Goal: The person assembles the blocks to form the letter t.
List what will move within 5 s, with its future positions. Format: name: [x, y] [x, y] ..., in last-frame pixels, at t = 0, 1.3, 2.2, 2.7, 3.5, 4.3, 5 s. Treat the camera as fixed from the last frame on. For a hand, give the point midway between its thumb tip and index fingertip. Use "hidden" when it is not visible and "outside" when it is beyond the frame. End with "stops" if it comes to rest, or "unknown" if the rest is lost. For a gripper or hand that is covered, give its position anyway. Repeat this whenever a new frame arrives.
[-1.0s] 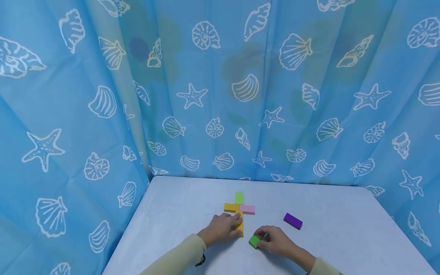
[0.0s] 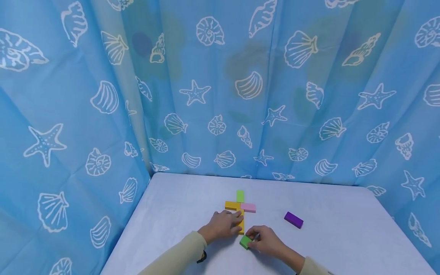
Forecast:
right hand: [249, 236] [247, 236] [259, 226] [271, 219] [281, 218] [291, 217] [294, 216]

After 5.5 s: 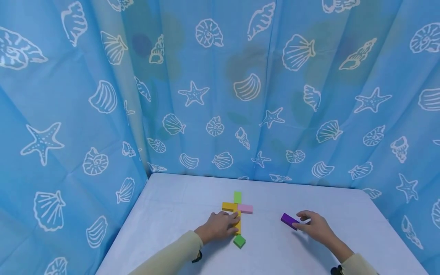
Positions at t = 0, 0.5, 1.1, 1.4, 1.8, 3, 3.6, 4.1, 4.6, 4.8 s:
purple rectangular block: [290, 222] [290, 221] [289, 222] [289, 222] [288, 223] [279, 230] [275, 234] [272, 236] [268, 238] [266, 240]
right hand: [295, 217] [292, 219] [290, 218] [291, 217] [289, 219] [282, 223] [277, 227] [274, 229] [270, 231] [268, 233]

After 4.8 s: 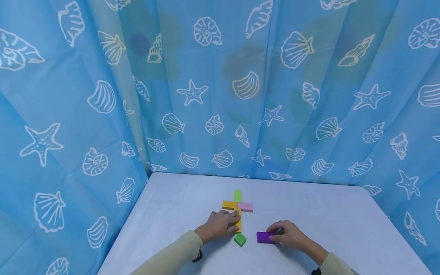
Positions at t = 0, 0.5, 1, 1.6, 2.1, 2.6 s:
purple rectangular block: [266, 238] [261, 239] [258, 240] stops
right hand: [268, 231] [264, 233] [261, 233] stops

